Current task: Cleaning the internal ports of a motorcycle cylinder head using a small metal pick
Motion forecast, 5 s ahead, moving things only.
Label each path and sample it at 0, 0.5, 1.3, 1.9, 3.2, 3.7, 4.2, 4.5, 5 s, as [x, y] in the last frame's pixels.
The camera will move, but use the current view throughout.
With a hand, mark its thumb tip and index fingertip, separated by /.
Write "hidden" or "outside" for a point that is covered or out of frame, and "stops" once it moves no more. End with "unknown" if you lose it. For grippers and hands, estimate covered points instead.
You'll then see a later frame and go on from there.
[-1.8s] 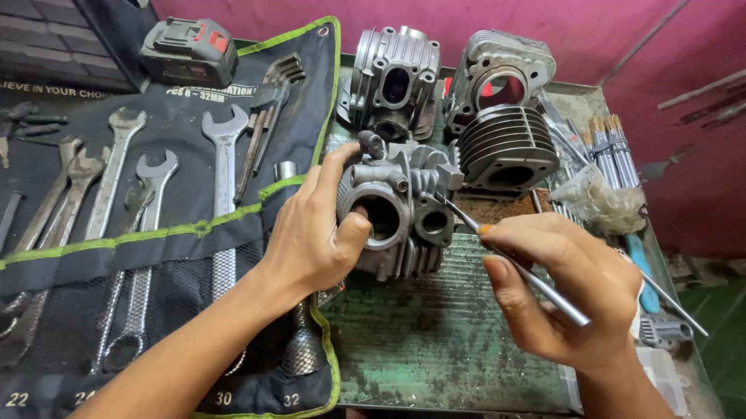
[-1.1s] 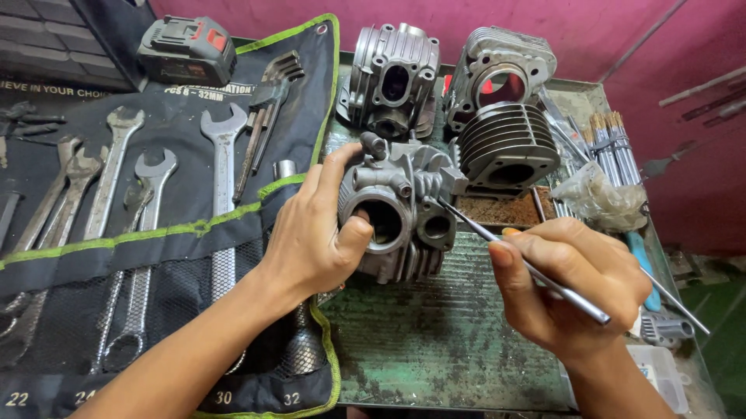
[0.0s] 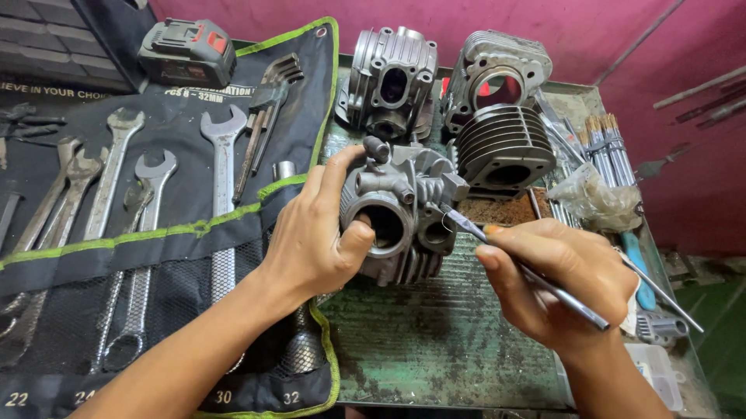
thin silver-handled brush: [525, 269] [523, 261] [498, 282] [529, 273] [578, 279] [571, 264] [574, 242] [562, 251] [551, 260]
left hand: [369, 220]/[359, 149] [371, 219]/[358, 147] [369, 219]/[357, 148] [374, 224]/[362, 150] [356, 212]/[356, 147] [362, 208]/[357, 147] stops
right hand: [486, 246]/[497, 234] [487, 247]/[498, 238] [461, 269]/[470, 249] [488, 244]/[504, 258] [552, 255]/[534, 257] [542, 239]/[526, 237] [543, 223]/[535, 221] [523, 226]/[530, 236] [527, 221]/[540, 272]

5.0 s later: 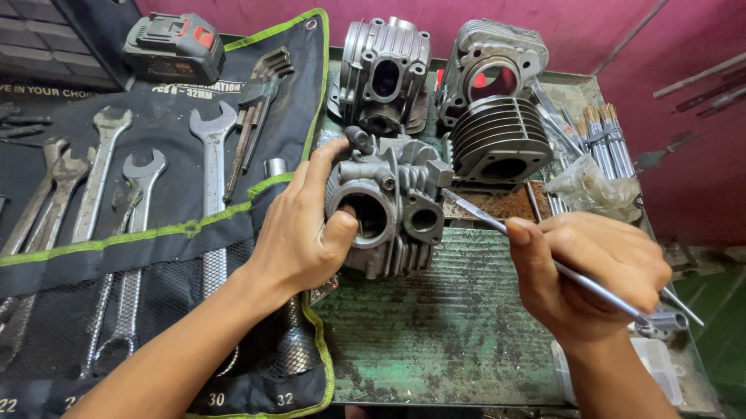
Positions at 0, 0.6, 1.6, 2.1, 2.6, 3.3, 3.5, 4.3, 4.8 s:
thin silver-handled brush: [545, 257] [501, 257] [536, 246] [535, 245] [535, 249] [534, 246] [529, 246] [550, 240] [528, 249]
right hand: [520, 217]/[535, 269] [491, 262]/[482, 235] [495, 238]/[491, 222] [504, 215]/[512, 241] [495, 225]/[503, 226] [503, 238]/[484, 223] [499, 236]/[484, 214] [509, 225]/[498, 209] [498, 242]/[478, 222]

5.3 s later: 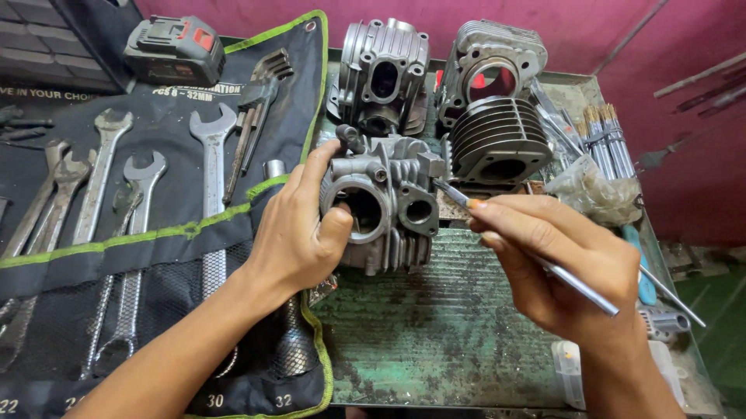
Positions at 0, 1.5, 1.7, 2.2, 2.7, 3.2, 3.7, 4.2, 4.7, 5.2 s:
gray cylinder head with large round opening: [379, 201] [383, 210] [381, 210] [384, 208] [381, 204] [386, 210] [381, 203] [388, 215] stops
thin silver-handled brush: [526, 247] [561, 243] [546, 272] [541, 265] [516, 268] [560, 235] [513, 260] [573, 231] [604, 260] [593, 278]
left hand: [347, 203]/[335, 142] [341, 217]/[346, 144] [341, 217]/[343, 145] [349, 213]/[343, 143] [349, 206]/[338, 144] [353, 217]/[340, 146] [348, 205]/[335, 144] [357, 225]/[349, 147] [349, 224]/[356, 150] [350, 224]/[356, 150]
right hand: [488, 237]/[478, 215] [518, 234]/[492, 226] [499, 258]/[479, 239] [491, 242]/[484, 231] [482, 251]/[473, 226] [516, 217]/[494, 214] [481, 246]/[471, 222] [533, 216]/[500, 222] [572, 245]/[543, 249] [555, 259]/[523, 257]

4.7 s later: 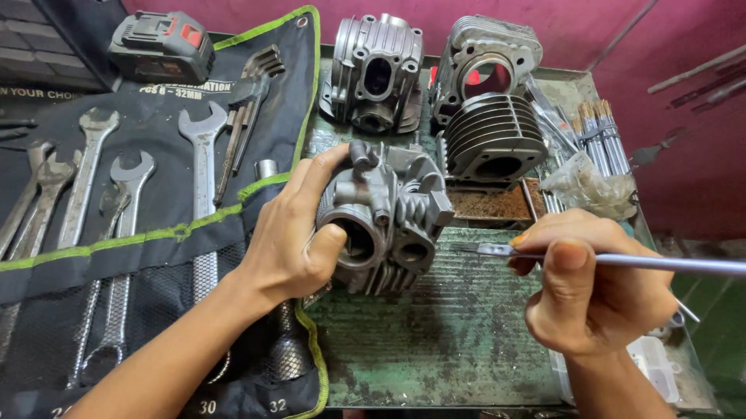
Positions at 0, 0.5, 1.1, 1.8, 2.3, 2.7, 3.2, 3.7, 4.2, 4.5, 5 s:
gray cylinder head with large round opening: [379, 219] [379, 219] [379, 210] [379, 207] [378, 204] [377, 201] [375, 196] stops
thin silver-handled brush: [600, 258] [589, 277] [535, 280] [511, 278] [512, 291] [511, 289] [492, 267] [491, 252] [486, 264] [485, 262] [483, 275]
left hand: [341, 224]/[347, 147] [342, 224]/[348, 147] [337, 221]/[338, 143] [340, 211]/[336, 141] [340, 203]/[333, 141] [342, 197]/[333, 140] [339, 190]/[329, 138] stops
right hand: [569, 244]/[538, 248] [551, 259]/[518, 256] [502, 264]/[478, 241] [474, 261]/[451, 248] [478, 273]/[455, 254] [469, 273]/[456, 269] [452, 259]/[438, 242] [450, 239]/[457, 247] [442, 248]/[444, 244] [449, 260]/[431, 238] [444, 253]/[447, 248]

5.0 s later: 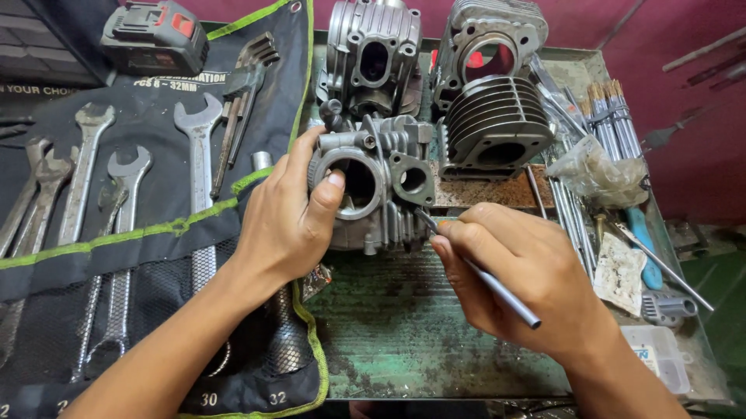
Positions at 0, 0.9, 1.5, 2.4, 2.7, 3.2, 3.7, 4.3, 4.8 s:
thin silver-handled brush: [479, 268] [487, 247] [499, 239] [513, 243] [484, 246] [512, 260] [506, 270] [499, 236] [517, 241]
right hand: [439, 245]/[442, 240] [451, 241]/[438, 220] [464, 231]/[454, 215] [472, 228]/[465, 212] [452, 237]/[440, 214] [466, 240]/[451, 232] [462, 256]/[441, 238] [466, 225]/[445, 204] [479, 228]/[457, 216]

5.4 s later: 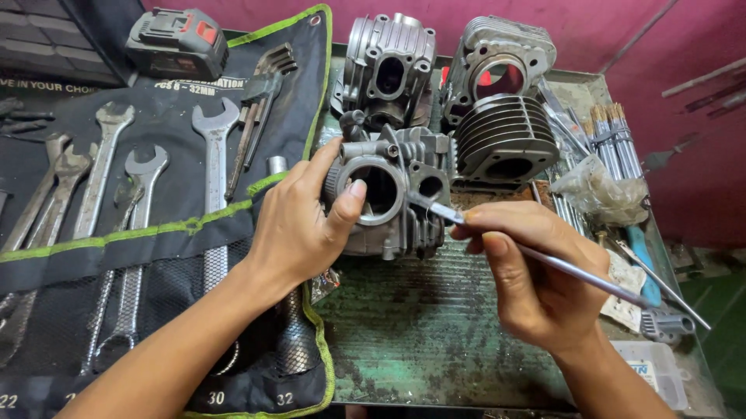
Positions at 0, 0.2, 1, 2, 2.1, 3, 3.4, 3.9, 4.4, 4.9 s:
gray cylinder head with large round opening: [388, 191] [389, 189] [388, 191] [394, 200] [396, 201] [399, 210] [409, 212] [396, 198] [402, 208] [408, 213]
thin silver-handled brush: [530, 253] [538, 257] [514, 248] [530, 265] [526, 261] [515, 274] [507, 305] [589, 259] [557, 243] [544, 258]
left hand: [358, 189]/[338, 137] [358, 187]/[338, 137] [357, 191]/[338, 138] [364, 205]/[345, 140] [366, 208]/[347, 140] [374, 221]/[353, 145] [384, 225]/[362, 143] [366, 202]/[346, 139] [377, 217]/[355, 143] [387, 226]/[362, 146]
right hand: [492, 237]/[475, 221] [497, 242]/[477, 230] [483, 239]/[465, 210] [489, 249]/[501, 231] [484, 248]/[496, 228] [469, 246]/[479, 235] [470, 270]/[478, 257] [543, 228]/[561, 215] [522, 220]/[528, 225] [505, 227]/[518, 228]

